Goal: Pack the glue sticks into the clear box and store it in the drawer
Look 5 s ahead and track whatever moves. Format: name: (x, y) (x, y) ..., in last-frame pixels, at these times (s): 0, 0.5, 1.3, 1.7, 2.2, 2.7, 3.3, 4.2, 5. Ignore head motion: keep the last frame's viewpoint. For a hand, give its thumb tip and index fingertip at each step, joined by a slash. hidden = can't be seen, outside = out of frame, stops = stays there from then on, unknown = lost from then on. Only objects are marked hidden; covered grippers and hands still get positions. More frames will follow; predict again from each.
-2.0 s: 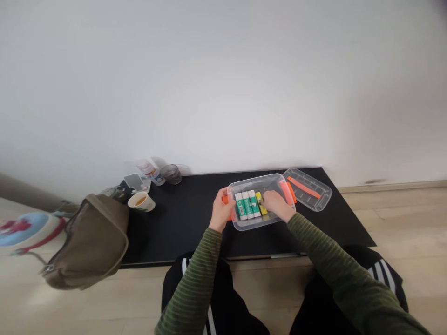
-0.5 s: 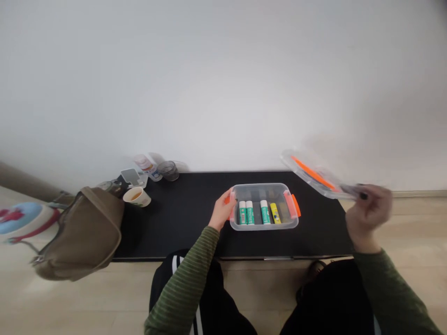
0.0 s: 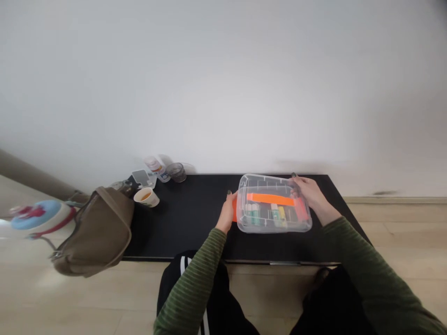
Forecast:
clear plastic box with orange latches: (271, 210) (271, 211) (272, 211) (273, 211) (271, 212) (271, 211) (275, 214) (273, 231) (288, 316)
clear lid with orange handle: (273, 202) (271, 206) (271, 206) (271, 206) (269, 206) (269, 206) (272, 208) (269, 220) (281, 293)
white cabinet drawer: (284, 263) (284, 263) (284, 263) (284, 263) (284, 263) (284, 263) (284, 263) (295, 279) (301, 309)
left hand: (233, 191)/(244, 191) (244, 199)/(244, 193) (244, 203)/(243, 201) (245, 206)/(243, 200) unknown
right hand: (292, 174)/(290, 181) (284, 180)/(282, 185) (294, 193)/(296, 189) (294, 207)/(293, 200) (294, 208)/(293, 197) (293, 207)/(294, 194) (281, 273)/(280, 271) (284, 315)/(290, 318) (328, 292)/(311, 283)

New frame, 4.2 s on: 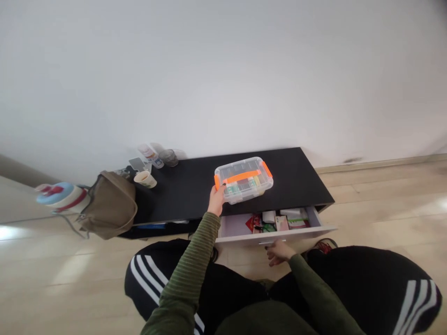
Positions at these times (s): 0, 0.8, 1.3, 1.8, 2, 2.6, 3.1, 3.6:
clear plastic box with orange latches: (243, 181) (251, 226) (246, 243) (243, 232) (242, 220) (242, 220) hidden hidden
clear lid with orange handle: (242, 177) (250, 221) (247, 235) (244, 228) (243, 219) (243, 219) hidden hidden
white cabinet drawer: (272, 228) (279, 249) (279, 249) (279, 249) (279, 249) (270, 233) (267, 218) (258, 193)
left hand: (226, 183)/(224, 183) (222, 228)/(223, 220) (230, 237)/(229, 234) (234, 243)/(234, 232) (260, 273)/(265, 281) (255, 245)/(259, 254) (249, 223)/(252, 219) unknown
right hand: (264, 251)/(268, 252) (290, 224)/(280, 224) (265, 231)/(266, 232) unknown

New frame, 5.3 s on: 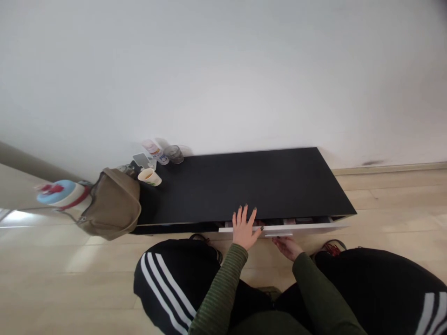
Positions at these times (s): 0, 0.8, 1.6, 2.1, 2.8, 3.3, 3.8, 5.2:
clear plastic box with orange latches: hidden (253, 240) (296, 248) (276, 199) (263, 186) (262, 184) (239, 171) (239, 171)
clear lid with orange handle: hidden (253, 238) (298, 244) (276, 194) (263, 180) (262, 177) (300, 156) (295, 166)
white cabinet drawer: (279, 228) (285, 257) (278, 238) (273, 226) stops
green and white glue stick: hidden hidden hidden hidden (251, 188) (251, 188) (251, 188) (234, 171)
green and white glue stick: hidden hidden hidden hidden (258, 189) (258, 189) (258, 189) (237, 168)
left hand: (258, 228)/(255, 209) (272, 298)/(271, 280) unknown
right hand: (273, 239)/(276, 239) (272, 238)/(276, 243) (324, 238)/(320, 235) (301, 193)/(298, 193) (291, 169)/(287, 169) (284, 165)/(284, 155) (310, 169)/(307, 165) unknown

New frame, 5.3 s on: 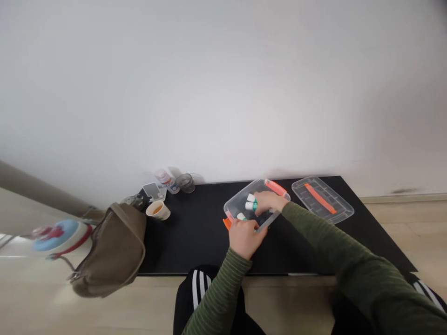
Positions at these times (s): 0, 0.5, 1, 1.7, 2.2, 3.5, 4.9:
yellow glue stick: (305, 238) (305, 238) (305, 238) (305, 238) hidden (285, 235) (305, 212)
green and white glue stick: (242, 217) (242, 217) (242, 217) (242, 217) (242, 217) (287, 247) (298, 233)
green and white glue stick: (252, 206) (290, 244) (310, 222) (299, 223) hidden (298, 222) (298, 222)
green and white glue stick: (254, 199) (282, 207) (312, 216) (299, 213) hidden (305, 219) (305, 219)
yellow glue stick cap: (263, 201) (263, 201) (263, 201) (263, 201) hidden (280, 231) (287, 233)
white glue stick cap: hidden (284, 233) (294, 233) (293, 226) hidden hidden (287, 226)
left hand: (264, 227)/(258, 228) (287, 239)/(281, 226) (294, 238)/(285, 232) (288, 232)/(290, 222) (228, 209)/(222, 198) (283, 237)/(279, 231) (280, 239)/(281, 225)
right hand: (258, 214)/(256, 202) (285, 238)/(284, 233) (311, 228)/(313, 217) (302, 218)/(301, 208) (250, 210)/(255, 205) (284, 250)/(277, 232) (307, 225)/(303, 215)

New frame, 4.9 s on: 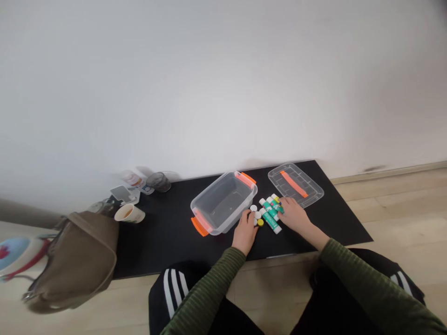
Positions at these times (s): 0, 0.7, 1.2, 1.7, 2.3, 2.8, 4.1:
yellow glue stick: (277, 200) (280, 209) (280, 209) (280, 209) (280, 202) (280, 202) (268, 221)
yellow glue stick cap: (261, 222) (261, 229) (261, 229) (261, 229) (261, 222) (261, 222) (251, 214)
left hand: (256, 228)/(257, 214) (258, 260)/(262, 265) (225, 209)/(234, 246) (241, 207)/(243, 237) (261, 225)/(261, 219) (262, 227)/(260, 222) (252, 216)/(252, 214)
right hand: (281, 211)/(278, 203) (283, 255)/(277, 257) (280, 205)/(278, 225) (278, 201)/(283, 226) (287, 203)/(285, 203) (284, 204)/(284, 205) (273, 228)/(269, 220)

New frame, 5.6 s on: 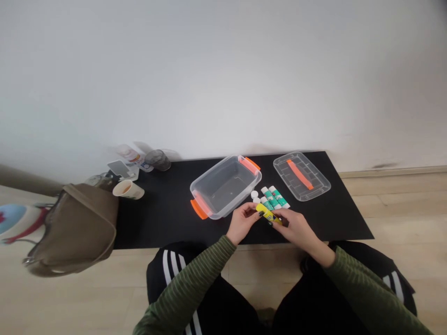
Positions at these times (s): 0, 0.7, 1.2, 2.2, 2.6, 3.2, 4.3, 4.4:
yellow glue stick: (269, 215) (287, 190) (286, 190) (284, 196) stops
green and white glue stick: (279, 197) (279, 197) (279, 197) (279, 195) (275, 204) (273, 215) stops
yellow glue stick cap: (260, 207) (281, 185) (281, 186) (278, 190) stops
left hand: (263, 213)/(261, 208) (256, 214)/(258, 206) (255, 214)/(257, 209) (257, 211)/(256, 205) (254, 203)/(255, 199) (256, 206)/(256, 201) (259, 212)/(259, 205) (260, 213)/(259, 205)
right hand: (274, 222)/(270, 215) (290, 195)/(292, 193) (288, 198)/(288, 196) (282, 202)/(285, 204) (281, 213)/(279, 207) (282, 223)/(278, 215) stops

